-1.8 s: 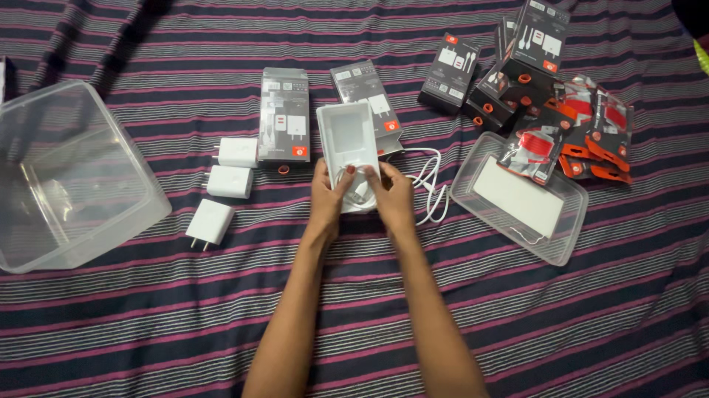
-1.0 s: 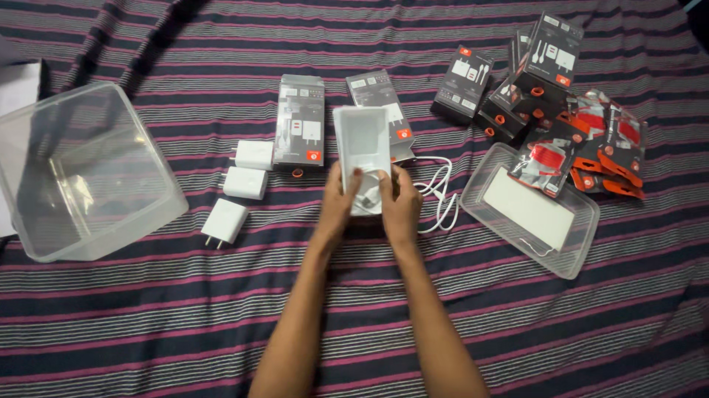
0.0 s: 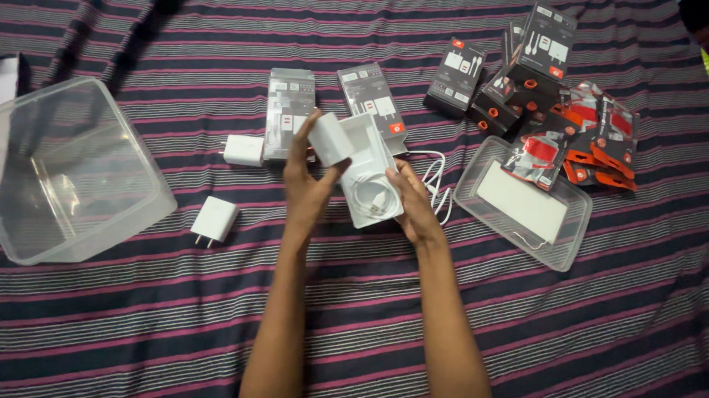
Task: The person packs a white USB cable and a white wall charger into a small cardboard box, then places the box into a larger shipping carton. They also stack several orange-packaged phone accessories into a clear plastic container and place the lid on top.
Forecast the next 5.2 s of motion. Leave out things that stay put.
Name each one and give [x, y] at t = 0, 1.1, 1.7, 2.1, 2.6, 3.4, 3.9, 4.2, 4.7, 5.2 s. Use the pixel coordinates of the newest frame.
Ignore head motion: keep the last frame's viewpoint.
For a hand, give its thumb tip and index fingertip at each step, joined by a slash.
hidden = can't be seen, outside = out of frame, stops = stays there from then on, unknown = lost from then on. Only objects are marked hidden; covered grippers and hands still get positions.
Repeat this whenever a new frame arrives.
white plastic insert tray: [367, 169] [365, 186] [364, 189] [365, 188] [371, 191] [390, 197] [372, 199] [376, 198] [392, 203] [394, 187]
white wall charger: [329, 138] [348, 174] [350, 173] [355, 165] [367, 159] [392, 167] [376, 167] [378, 166] [390, 167] [394, 156]
gray charger box: [371, 102] [371, 102] [371, 102] [371, 102] [371, 102] [389, 105] [362, 109] [361, 109] [371, 116] [386, 118]
coiled white USB cable: [373, 196] [377, 206] [373, 208] [374, 208] [378, 219] [402, 218] [385, 234] [388, 224] [393, 207] [398, 188]
left hand: [352, 166]/[317, 115] [353, 167]/[346, 146] [334, 167]/[346, 140] [346, 160]/[336, 128] [372, 164]/[350, 142] [380, 176]/[368, 145] [360, 171]/[348, 147] [353, 171]/[347, 144] [364, 175]/[369, 150] [366, 178]/[362, 149]
right hand: [391, 171]/[383, 164] [384, 181]/[379, 162] [377, 182]/[370, 165] [379, 182]/[374, 162] [370, 180]/[376, 156] [405, 177]/[394, 171] [358, 195]/[403, 145] [368, 186]/[381, 146] [380, 185]/[397, 151] [404, 188]/[410, 146]

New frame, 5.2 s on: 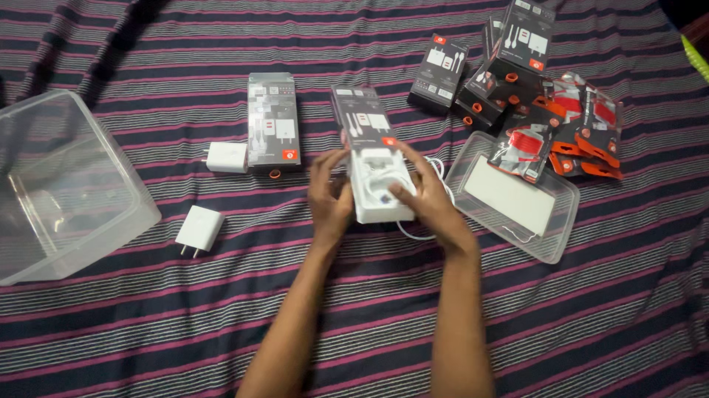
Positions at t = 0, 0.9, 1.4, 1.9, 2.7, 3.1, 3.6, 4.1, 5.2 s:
white plastic insert tray: [380, 187] [380, 165] [373, 161] [367, 159] hidden hidden hidden hidden hidden
gray charger box: [363, 119] [368, 140] [375, 169] stops
left hand: [353, 180]/[347, 151] [366, 177]/[359, 156] [343, 166]/[336, 146] [344, 158]/[338, 142] [369, 182]/[362, 147] [368, 181]/[357, 148] [372, 186]/[351, 146] [364, 171]/[358, 155] [347, 160]/[346, 159]
right hand: [389, 188]/[394, 145] [399, 162]/[409, 144] [406, 163]/[406, 147] [411, 188]/[384, 145] [397, 161]/[400, 145] [397, 163]/[400, 152] [401, 162]/[401, 151] [397, 155]/[398, 144] [397, 158]/[404, 151]

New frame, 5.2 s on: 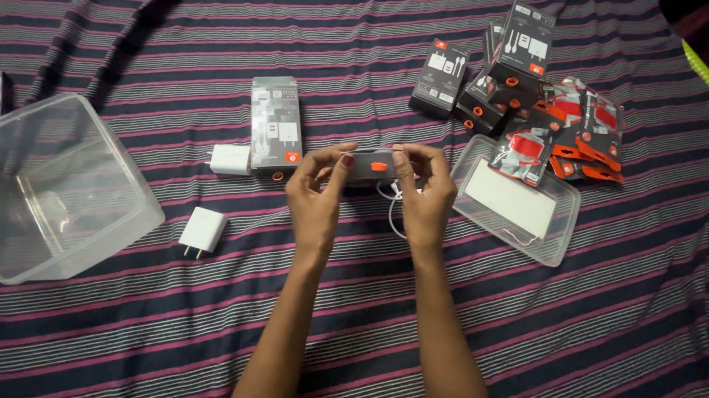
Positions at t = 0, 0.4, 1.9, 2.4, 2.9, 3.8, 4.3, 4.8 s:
gray charger box: [370, 167] [366, 170] [445, 77] stops
gray charger box: [276, 126] [276, 126] [276, 126] [318, 120] [313, 151] [289, 153] [278, 142] [334, 129]
left hand: [347, 157]/[346, 157] [344, 155]/[335, 149] [290, 165]/[274, 144] [308, 162]/[295, 154] [342, 168]/[282, 133] [290, 160]/[283, 140] [295, 157]/[246, 116] [258, 173]/[232, 146]
right hand: [397, 155]/[405, 148] [390, 159]/[396, 154] [397, 148]/[403, 130] [328, 168]/[353, 136] [383, 176]/[373, 170] [314, 189]/[339, 170] [312, 195]/[313, 168] [364, 166]/[376, 131]

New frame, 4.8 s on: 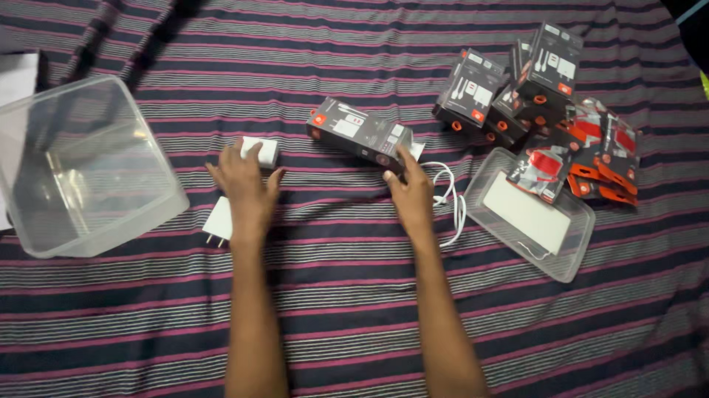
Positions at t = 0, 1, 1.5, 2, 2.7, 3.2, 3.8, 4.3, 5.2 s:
gray charger box: [362, 134] [340, 127] stops
white USB cable: [445, 201] [428, 201] [387, 196] [370, 178] [386, 167] [390, 170] [451, 172] [410, 183] [427, 172]
left hand: [279, 171]/[257, 143] [381, 187]/[372, 150] [340, 149]/[349, 154] [208, 148]/[220, 147] [350, 152]/[366, 138] [224, 139]/[236, 125] [316, 144]/[346, 147] [256, 138]/[289, 125] [391, 212]/[401, 213]
right hand: [384, 171]/[400, 138] [441, 181]/[443, 163] [400, 177]/[397, 154] [522, 173]/[521, 164] [352, 186]/[358, 156] [491, 165]/[483, 166] [367, 182]/[378, 147] [409, 183]/[403, 186] [446, 156]/[451, 159]

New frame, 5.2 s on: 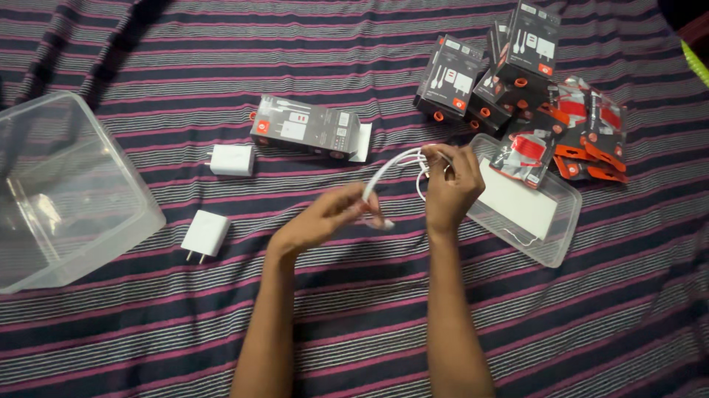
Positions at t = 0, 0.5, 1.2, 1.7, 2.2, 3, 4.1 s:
white USB cable: [399, 165] [395, 173] [382, 177] [393, 161] [340, 202] [350, 158] [372, 174]
left hand: [370, 208]/[381, 208] [301, 152]/[314, 125] [314, 164]/[312, 138] [362, 180]/[390, 182] [282, 147]/[297, 125] [309, 160]/[337, 164] [344, 169]/[364, 195]
right hand: [423, 147]/[428, 149] [348, 195]/[347, 191] [343, 207]/[344, 200] [396, 159]/[392, 145] [331, 219]/[331, 210] [372, 168]/[370, 159] [391, 157]/[385, 153]

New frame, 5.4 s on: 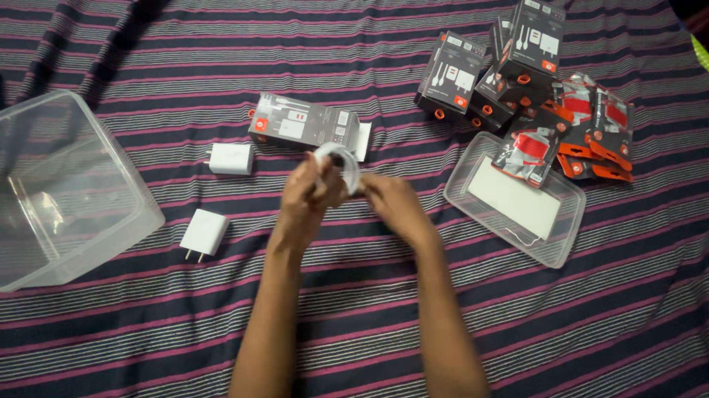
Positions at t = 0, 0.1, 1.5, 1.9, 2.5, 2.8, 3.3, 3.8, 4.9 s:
white USB cable: [338, 167] [314, 156] [387, 165] [420, 191] [404, 207] [404, 209] [399, 198] [378, 182] [384, 183]
white twist tie: [524, 239] [524, 239] [524, 239] [524, 239] [522, 225] [521, 220] [519, 212] [399, 192] [398, 194]
left hand: [307, 156]/[326, 180] [281, 144]/[306, 166] [379, 175]/[392, 177] [407, 195]/[415, 207] [385, 195]/[395, 205] [387, 199]/[393, 206] [381, 188]/[388, 200] [356, 173]/[371, 182] [367, 178]/[383, 183]
right hand: [363, 187]/[356, 181] [341, 201]/[341, 200] [395, 163]/[393, 149] [428, 190]/[426, 179] [490, 230]/[495, 228] [496, 218]/[497, 214] [500, 204]/[510, 210] [397, 189]/[397, 183] [400, 194]/[396, 188]

